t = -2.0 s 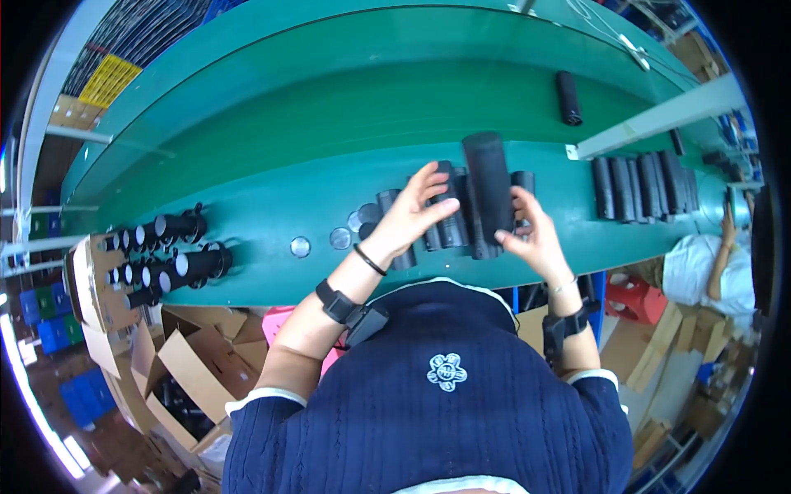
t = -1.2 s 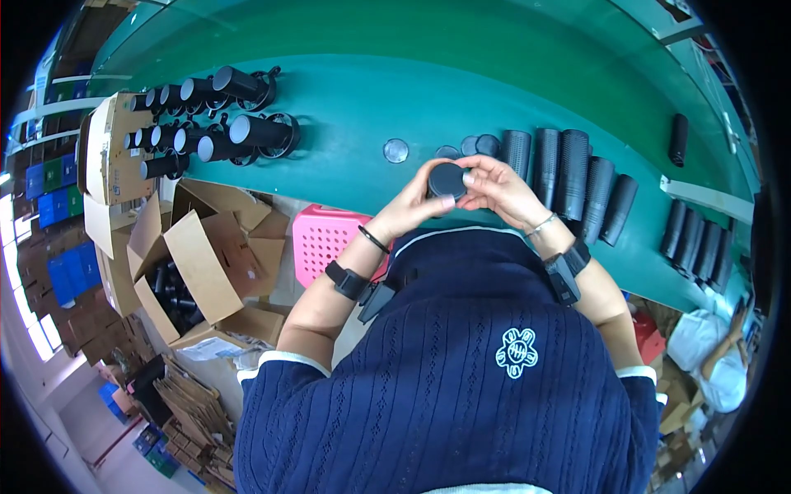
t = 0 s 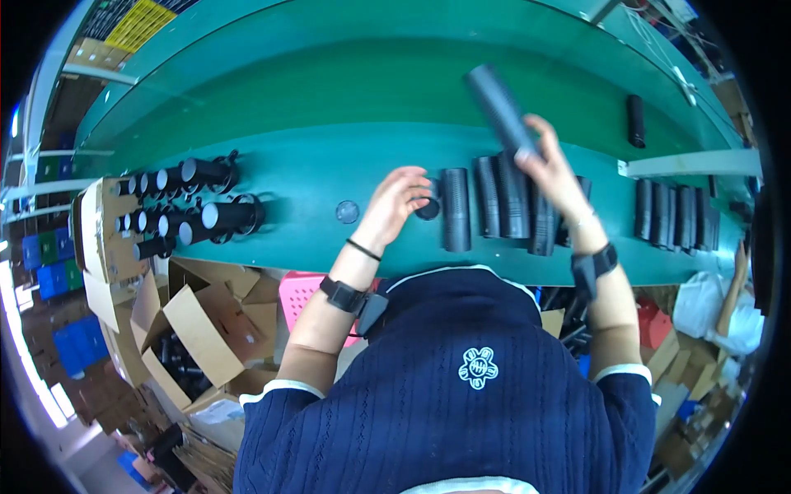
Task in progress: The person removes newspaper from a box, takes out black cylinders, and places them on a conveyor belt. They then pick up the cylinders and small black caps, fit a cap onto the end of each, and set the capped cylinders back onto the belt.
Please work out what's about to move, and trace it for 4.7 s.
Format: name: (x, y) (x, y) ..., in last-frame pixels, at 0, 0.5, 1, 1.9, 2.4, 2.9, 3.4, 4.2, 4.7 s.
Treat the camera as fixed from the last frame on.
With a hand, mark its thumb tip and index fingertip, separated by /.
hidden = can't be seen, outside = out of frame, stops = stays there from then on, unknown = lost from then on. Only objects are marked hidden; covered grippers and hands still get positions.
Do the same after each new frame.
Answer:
black cylinder: (501, 114) (590, 112) (585, 119) stops
black cylinder: (513, 195) (518, 200) (513, 203) (385, 261) (363, 259) (331, 240) (337, 233) (416, 162) (491, 136)
left hand: (404, 170)/(419, 171) (522, 183)/(488, 156) (524, 213)/(513, 173) (427, 265)/(406, 235) (399, 267)/(382, 234) (354, 240)/(342, 208) (343, 222)/(345, 199) (371, 199)/(365, 160) (463, 141)/(448, 100)
right hand: (520, 161)/(525, 121) (582, 138)/(596, 119) (557, 154)/(552, 150) (433, 248)/(417, 225) (413, 245)/(394, 227) (351, 232)/(342, 208) (353, 220)/(345, 199) (445, 199)/(456, 158) (528, 169)/(536, 134)

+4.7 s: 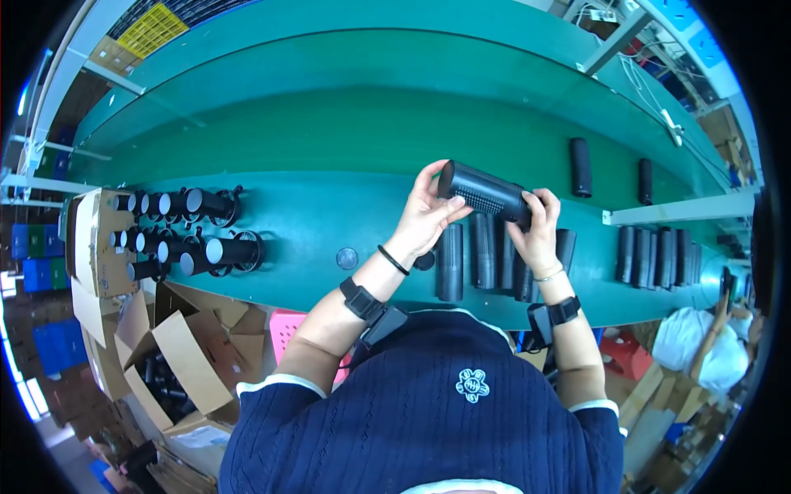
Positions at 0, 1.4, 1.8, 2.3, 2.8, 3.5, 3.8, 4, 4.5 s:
black cylinder: (484, 194) (526, 188) stops
black cylinder: (450, 262) (420, 291) (401, 300) (344, 297) (338, 287) (393, 284) (395, 275) (398, 274) (406, 276)
small round black cap: hidden (389, 258) (389, 258) (389, 258) (390, 256) (415, 254) (443, 255) (437, 257) (415, 274)
small round black cap: hidden (446, 269) (422, 286) (385, 234) (374, 238) stops
left hand: (459, 199)/(446, 158) (451, 292)/(438, 266) (427, 311)/(418, 279) (369, 297)/(358, 264) (352, 276)/(351, 250) (412, 296)/(422, 256) (414, 284)/(412, 247) (418, 278)/(416, 243) (428, 293)/(426, 249)
right hand: (515, 221)/(525, 191) (455, 274)/(441, 259) (430, 293)/(421, 281) (391, 225)/(382, 213) (407, 242)/(407, 239) (436, 266)/(422, 224) (467, 259)/(446, 224) (453, 259)/(439, 232) (431, 284)/(418, 252)

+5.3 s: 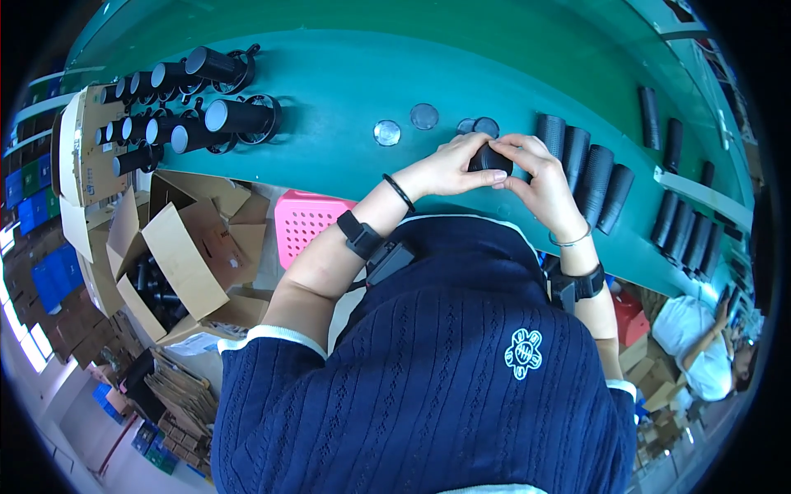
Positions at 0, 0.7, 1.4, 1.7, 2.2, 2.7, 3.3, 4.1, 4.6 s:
black cylinder: (476, 162) (470, 166) (572, 131) (651, 104) (642, 88) (659, 116) stops
black cylinder: (549, 146) (549, 146) (549, 146) (549, 156) (545, 143) (534, 175) (531, 159) (480, 180) (467, 189)
small round black cap: (497, 161) (479, 170) hidden hidden hidden hidden hidden hidden hidden
small round black cap: hidden hidden hidden hidden hidden (550, 173) (531, 166) (507, 157) (501, 174)
left hand: (502, 180)/(494, 148) (486, 184)/(486, 138) (481, 66)/(509, 71) (555, 135)/(520, 102) (538, 160)/(532, 118) (537, 195)/(538, 157) (494, 102)/(525, 119) (504, 184)/(500, 148) (498, 198)/(495, 168)
right hand: (502, 183)/(496, 147) (486, 167)/(477, 148) (519, 179)/(535, 122) (625, 113)/(646, 109) (613, 101)/(617, 95) (547, 182)/(539, 159) (522, 206)/(531, 154) (513, 160)/(502, 146) (507, 181)/(499, 166)

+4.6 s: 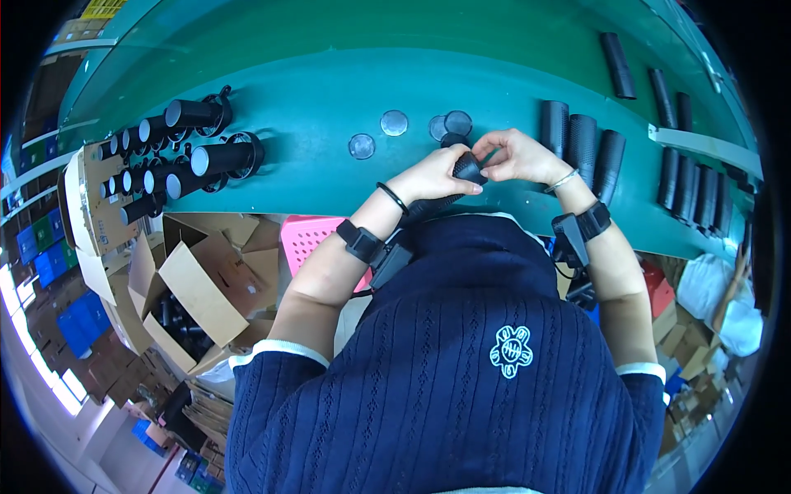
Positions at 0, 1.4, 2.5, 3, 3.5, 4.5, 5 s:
black cylinder: (445, 188) (406, 170) (439, 164) (432, 162) (425, 166) (414, 168) (416, 173)
small round black cap: (457, 122) (455, 117) (464, 158) (460, 155) (462, 158) (457, 159) (450, 164)
small round black cap: (471, 167) (370, 130) stops
left hand: (480, 191)/(475, 160) (438, 170)/(440, 134) (464, 190)/(460, 135) (462, 185)/(458, 139) (466, 178)/(456, 144) unknown
right hand: (485, 172)/(476, 158) (464, 110)/(468, 108) (479, 181)/(459, 141) (473, 177)/(453, 137) (469, 180)/(451, 141) (461, 184)/(447, 143) (454, 182)/(441, 149)

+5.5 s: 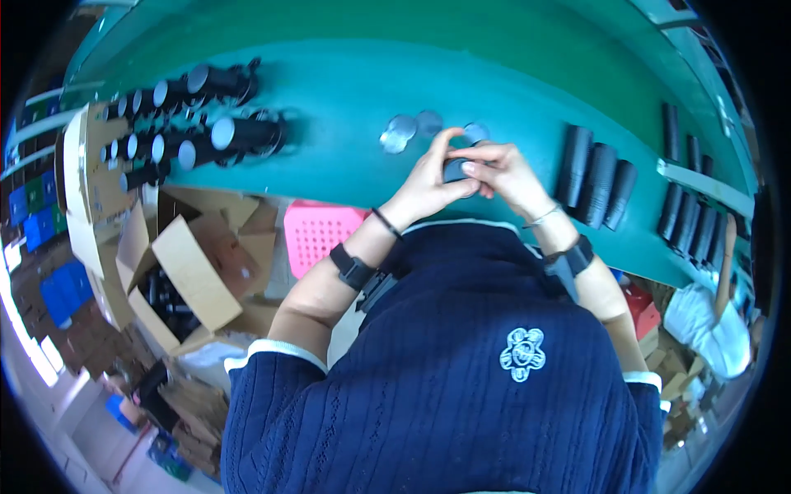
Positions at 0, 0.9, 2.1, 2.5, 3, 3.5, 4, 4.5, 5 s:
black cylinder: (459, 172) (630, 99) (658, 123) stops
black cylinder: (598, 185) (609, 191) (561, 181) (551, 185) (533, 180) (537, 181) (603, 154) (616, 65) (604, 73)
black cylinder: (573, 165) (573, 165) (573, 165) (573, 165) (573, 165) (573, 165) (576, 168) (578, 170) (603, 165)
left hand: (475, 186)/(461, 135) (597, 178)/(567, 140) (549, 194)/(544, 153) (544, 194)/(541, 151) (520, 176)/(525, 152) (531, 204)/(540, 170) (557, 115)/(550, 108) (552, 155)/(546, 120) (551, 190)/(558, 145)
right hand: (461, 166)/(450, 156) (611, 116)/(634, 103) (556, 175)/(547, 156) (561, 164)/(548, 169) (542, 170)/(530, 162) (545, 194)/(540, 163) (572, 175)/(593, 144) (586, 78)/(608, 70) (578, 154)/(564, 141)

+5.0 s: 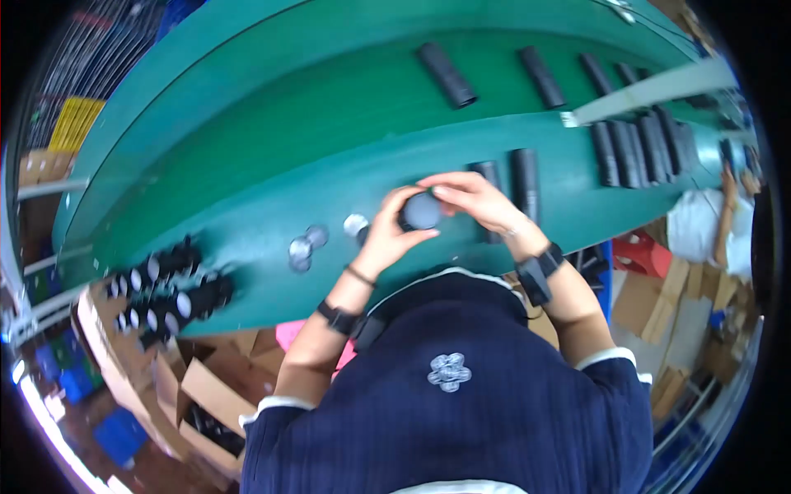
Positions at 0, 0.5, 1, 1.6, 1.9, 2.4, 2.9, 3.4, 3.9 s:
black cylinder: (446, 74) (446, 74) (446, 74) (446, 74) (418, 80) (444, 78) stops
black cylinder: (419, 211) (389, 248) (359, 261) (347, 96) (307, 151) stops
black cylinder: (487, 198) (487, 198) (487, 198) (487, 198) (487, 198) (483, 205) (408, 233) (385, 229) (382, 221)
left hand: (433, 235)/(419, 190) (429, 244)/(417, 212) (345, 208)/(370, 194) (339, 222)/(351, 211) (323, 241)/(333, 231) (383, 209)/(391, 203) (422, 254)/(418, 209) (377, 207)/(391, 196) (401, 215)/(391, 189)
right hand: (436, 189)/(422, 184) (427, 227)/(415, 214) (420, 260)/(411, 214) (364, 122)/(367, 88) (432, 107)/(439, 69) (471, 192)/(487, 141) (440, 221)/(426, 202) (411, 207)/(399, 197) (399, 201)/(388, 191)

